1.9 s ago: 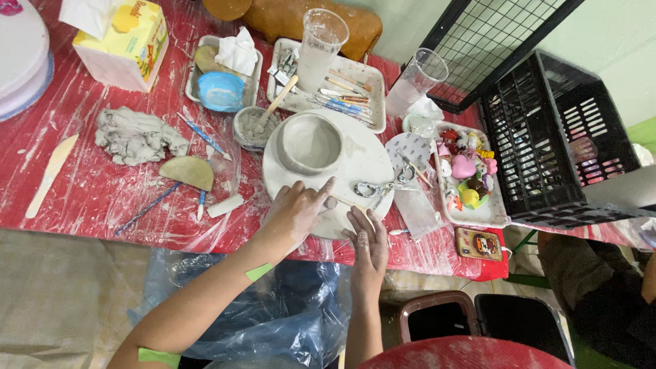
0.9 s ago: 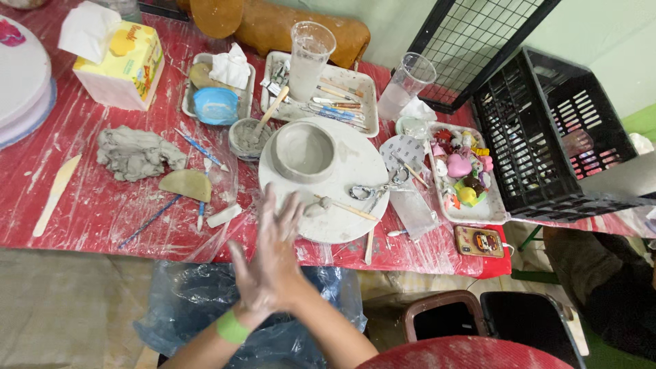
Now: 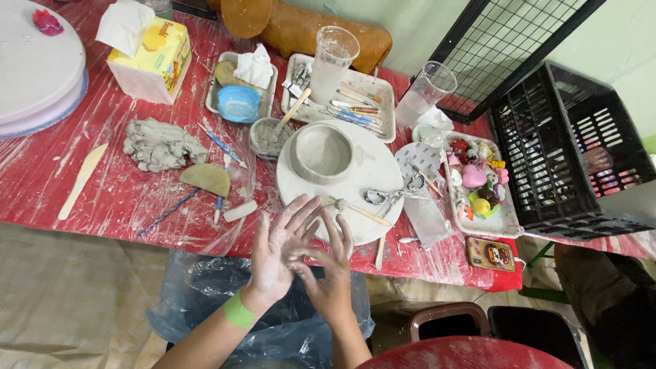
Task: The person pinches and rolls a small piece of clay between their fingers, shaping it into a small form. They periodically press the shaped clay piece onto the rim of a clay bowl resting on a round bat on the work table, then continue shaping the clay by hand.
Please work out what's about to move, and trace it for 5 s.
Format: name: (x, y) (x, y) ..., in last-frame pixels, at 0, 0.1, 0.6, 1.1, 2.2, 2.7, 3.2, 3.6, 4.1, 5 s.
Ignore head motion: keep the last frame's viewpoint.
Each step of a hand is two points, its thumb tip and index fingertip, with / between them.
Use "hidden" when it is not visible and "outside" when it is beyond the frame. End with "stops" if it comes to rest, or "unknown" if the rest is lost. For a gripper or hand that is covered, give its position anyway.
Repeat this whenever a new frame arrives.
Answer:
small gray clay figurine: (337, 206) (337, 206) (337, 206) (337, 206) (342, 227) (338, 229) (297, 220) (302, 224) (305, 238) (309, 243)
tiny gray clay piece: (295, 256) (299, 257) (314, 261) (328, 264) (347, 246) (350, 245) (333, 203) stops
pointed wooden sculpting tool: (366, 213) (366, 213) (366, 213) (366, 213) (366, 213) (366, 213) (356, 204) (389, 216) (369, 282) (374, 296)
left hand: (261, 213)/(305, 197) (279, 226)/(304, 208) (316, 270)/(324, 254) (316, 269)/(324, 257) (331, 233)/(335, 233) (327, 239)/(333, 230) (286, 228)/(295, 215) (294, 234)/(303, 224) (306, 255)/(305, 232) (314, 260)/(310, 243)
right hand: (293, 264)/(299, 249) (306, 262)/(311, 250) (326, 261)/(322, 258) (326, 267)/(327, 260) (343, 256)/(350, 246) (347, 255)/(353, 246) (365, 211)/(363, 200) (392, 217)/(401, 202) (365, 283)/(355, 271) (358, 291)/(353, 277)

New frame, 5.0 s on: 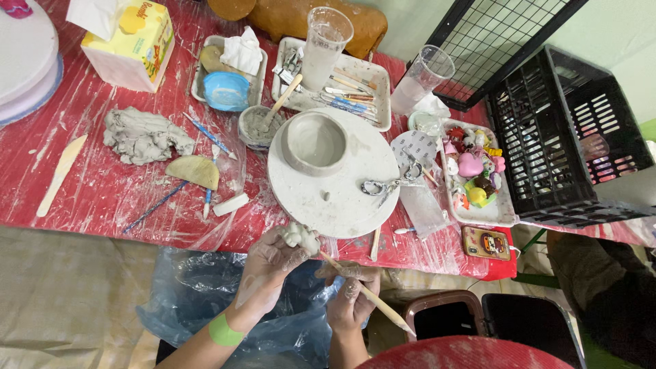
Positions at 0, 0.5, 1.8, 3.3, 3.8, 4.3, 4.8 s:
small gray clay figurine: (300, 238) (300, 239) (199, 231) (78, 208) (198, 214) (198, 202) (222, 205)
pointed wooden sculpting tool: (367, 292) (368, 291) (359, 191) stops
thin dark blue paintbrush: (155, 206) (155, 206) (155, 206) hidden (346, 54) (363, 97) (283, 164)
left hand: (307, 254)/(303, 237) (304, 256)/(298, 238) (203, 245)/(196, 230) (92, 215)/(90, 213) (201, 224)/(197, 211) (205, 213)/(200, 192) (219, 217)/(217, 194)
right hand: (352, 285)/(347, 270) (358, 281)/(350, 272) (462, 133)/(463, 132) (203, 205)/(198, 190) (346, 59)/(351, 55) (352, 98)/(362, 99) (334, 151)/(326, 149)

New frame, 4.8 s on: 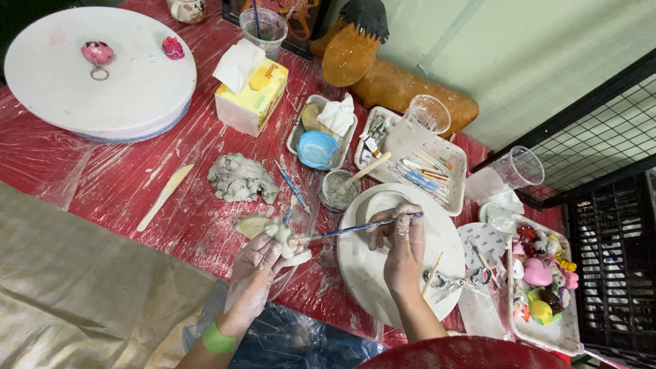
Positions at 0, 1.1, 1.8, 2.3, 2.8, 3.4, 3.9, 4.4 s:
small gray clay figurine: (282, 238) (280, 255) (340, 296) (343, 299) (344, 298) (345, 302) stops
left hand: (276, 248)/(278, 223) (275, 264)/(279, 241) (318, 311)/(338, 281) (336, 316)/(341, 284) (340, 318)/(343, 291) (342, 327)/(351, 298) (342, 331)/(348, 314) (344, 334)/(352, 311)
right hand: (403, 218)/(394, 213) (387, 273)/(385, 262) (355, 327)/(366, 320) (356, 328)/(361, 320) (353, 325)/(360, 318) (356, 331)/(361, 325) (352, 339)/(359, 330) (353, 332)/(361, 328)

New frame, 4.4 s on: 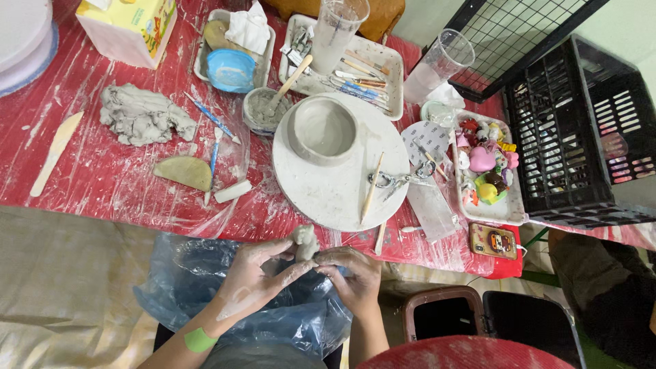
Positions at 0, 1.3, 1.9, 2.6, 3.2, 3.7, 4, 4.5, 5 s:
left hand: (305, 268)/(310, 246) (304, 260)/(303, 233) (304, 261)/(304, 232) (301, 258)/(306, 238) (298, 260)/(298, 229) (304, 264)/(297, 232) (306, 262)/(296, 233) (302, 263)/(294, 233) (296, 257)/(295, 227)
right hand: (317, 266)/(323, 261) (317, 263)/(324, 248) (315, 259)/(322, 253) (318, 258)/(327, 254) (317, 261)/(333, 242) (314, 257)/(327, 251) (315, 259)/(323, 257) (313, 257)/(328, 252) (322, 253)/(330, 244)

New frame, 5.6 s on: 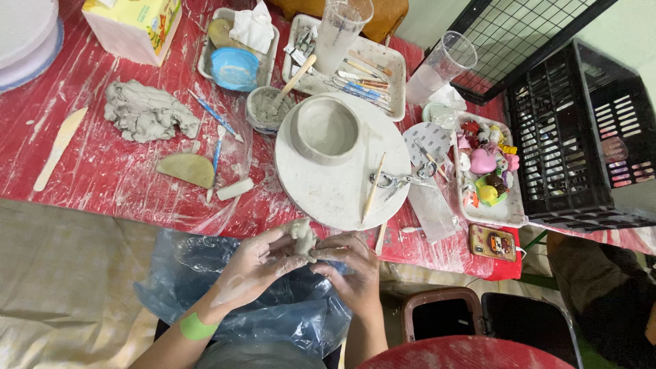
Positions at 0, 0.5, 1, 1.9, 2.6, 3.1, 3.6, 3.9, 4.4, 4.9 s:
small gray clay figurine: (301, 238) (307, 240) (314, 250) (316, 243) (312, 226) (317, 192) (318, 192) (320, 193) (321, 201) (323, 194)
left hand: (301, 261)/(308, 225) (302, 262)/(311, 239) (305, 276)/(313, 258) (314, 265)/(316, 223) (315, 251)/(315, 203) (303, 198)/(318, 177) (301, 203)/(317, 184) (306, 212)/(317, 182) (311, 217)/(318, 188) (303, 208)/(312, 192)
right hand: (310, 268)/(318, 252) (319, 267)/(318, 255) (329, 280)/(325, 272) (324, 264)/(331, 256) (348, 249)/(346, 246) (347, 210)/(347, 204) (331, 204)/(335, 180) (319, 204)/(323, 180) (323, 209)/(328, 186) (317, 206)/(322, 184)

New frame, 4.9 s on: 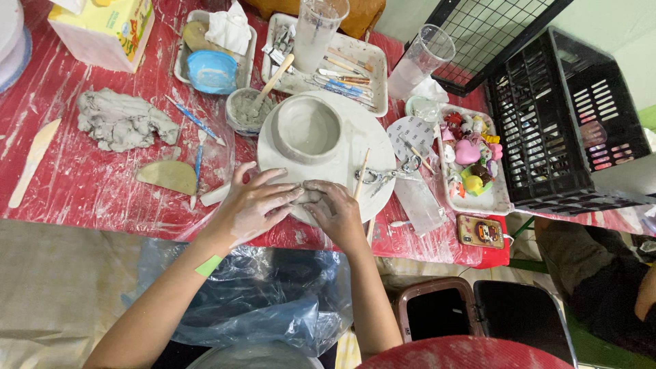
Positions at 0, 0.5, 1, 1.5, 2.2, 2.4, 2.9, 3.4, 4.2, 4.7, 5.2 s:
small gray clay figurine: (311, 195) (304, 197) (290, 195) (292, 226) (291, 238) (290, 238) (289, 237) (292, 238) (290, 235) (294, 246) (292, 246)
left hand: (292, 209)/(300, 193) (298, 213)/(300, 193) (285, 199)/(289, 166) (294, 241)/(291, 216) (296, 251)/(285, 231) (297, 253)/(285, 233) (298, 251)/(286, 231) (300, 251)/(287, 226) (293, 249)/(286, 227) (293, 253)/(289, 230) (287, 257)/(277, 224)
right hand: (305, 206)/(309, 184) (307, 209)/(311, 179) (313, 196)/(332, 160) (314, 232)/(319, 218) (307, 243)/(319, 237) (309, 243)/(319, 250) (306, 241)/(315, 247) (308, 237)/(316, 244) (304, 236)/(315, 239) (309, 241)/(316, 230) (307, 251)/(321, 237)

